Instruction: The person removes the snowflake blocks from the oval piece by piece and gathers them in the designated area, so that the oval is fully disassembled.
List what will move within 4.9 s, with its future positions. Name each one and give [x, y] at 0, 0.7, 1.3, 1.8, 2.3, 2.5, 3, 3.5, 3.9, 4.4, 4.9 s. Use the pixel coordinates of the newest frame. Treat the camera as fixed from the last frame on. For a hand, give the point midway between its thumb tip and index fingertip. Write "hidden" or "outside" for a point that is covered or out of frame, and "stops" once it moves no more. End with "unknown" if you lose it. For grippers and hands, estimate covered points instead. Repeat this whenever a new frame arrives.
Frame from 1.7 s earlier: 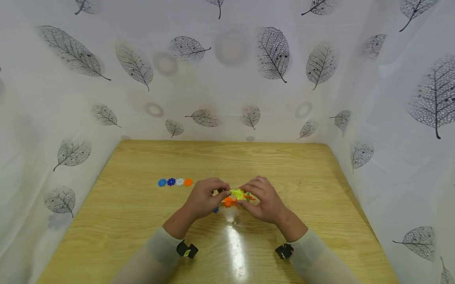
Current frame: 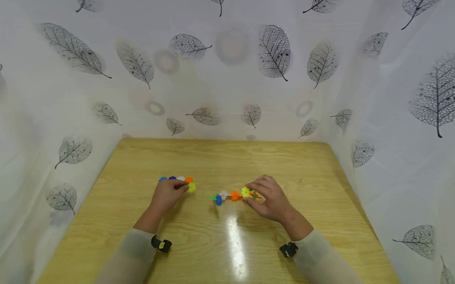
yellow snowflake block: [246, 192] [245, 193] [244, 193] [244, 193] [243, 193] [242, 194] [239, 194] [239, 195] [236, 192] [234, 193] [232, 194]
left hand: [187, 187] [184, 188] [183, 187] [190, 183] [207, 185] [213, 188] [229, 195] [235, 199] [232, 196] [230, 196] [226, 195]

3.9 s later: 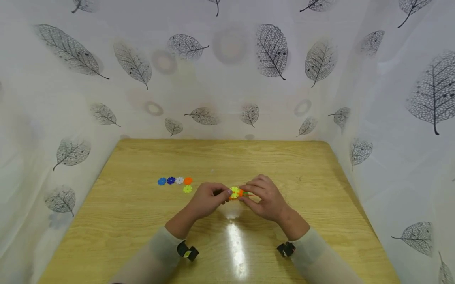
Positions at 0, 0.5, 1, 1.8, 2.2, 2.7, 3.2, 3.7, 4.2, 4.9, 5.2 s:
yellow snowflake block: [235, 192] [233, 193] [230, 194] [195, 179] [185, 181] [180, 188] stops
left hand: [231, 195] [229, 195] [225, 194] [192, 179] [181, 180] [175, 186] [173, 188] [174, 188] [180, 182] [220, 193] [232, 196]
right hand: [238, 195] [240, 197] [239, 197] [248, 194] [248, 194] [248, 194] [247, 194] [246, 194] [245, 194] stops

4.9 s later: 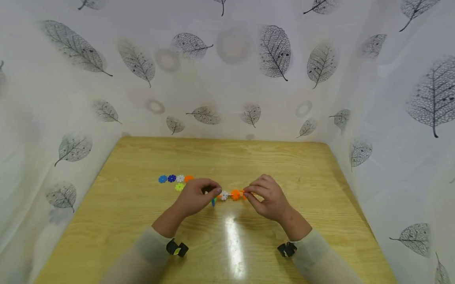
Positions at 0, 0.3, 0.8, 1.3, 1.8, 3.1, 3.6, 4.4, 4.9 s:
orange snowflake block: [236, 194] [237, 193] [238, 191] [239, 192] [237, 190] [200, 176] [177, 177] [172, 186] [172, 186]
left hand: [221, 191] [234, 195] [238, 193] [237, 193] [234, 192] [196, 179] [173, 179] [166, 184] [166, 185]

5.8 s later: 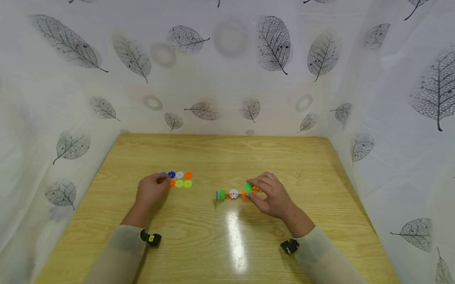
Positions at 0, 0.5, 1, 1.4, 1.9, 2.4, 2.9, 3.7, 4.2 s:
green snowflake block: [247, 187] [246, 188] [243, 189] [240, 189] [238, 190] [234, 188] [232, 188] [211, 175] [196, 175]
orange snowflake block: [255, 189] [254, 190] [250, 190] [247, 191] [245, 193] [240, 191] [239, 192] [246, 188] [245, 188]
left hand: [169, 179] [192, 177] [217, 184] [231, 188] [235, 191] [232, 189] [229, 189] [208, 177] [192, 174]
right hand: [245, 189] [244, 189] [240, 191] [237, 193] [236, 193] [240, 194] [240, 194] [248, 190] [248, 190]

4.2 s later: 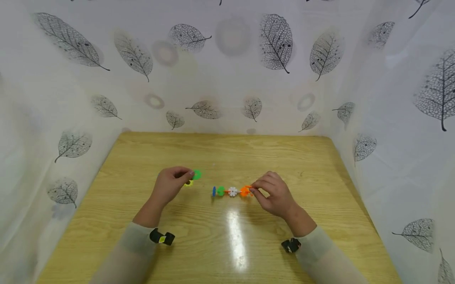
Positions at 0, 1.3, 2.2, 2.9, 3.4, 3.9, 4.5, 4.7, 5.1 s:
green snowflake block: [197, 174] [164, 182] stops
left hand: [193, 173] [158, 179] [157, 181] [173, 173] [202, 175] [227, 184] [241, 191] stops

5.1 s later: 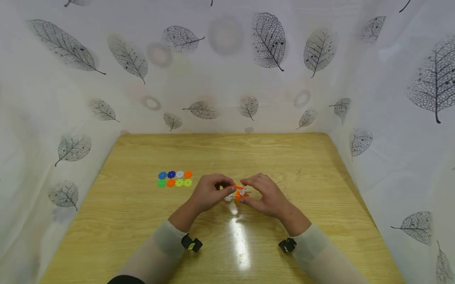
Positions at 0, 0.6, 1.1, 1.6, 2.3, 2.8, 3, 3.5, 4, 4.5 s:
orange snowflake block: [239, 187] [237, 186] [222, 175] [195, 175] [186, 190] [185, 190] [186, 189] [184, 191] stops
left hand: [235, 188] [234, 188] [221, 178] [192, 176] [183, 189] [182, 189] [183, 189] [210, 186] [228, 193] [225, 192]
right hand: [240, 192] [238, 191] [241, 191] [244, 187] [244, 189] [242, 188] [240, 189] [233, 188] [227, 190] [227, 191]

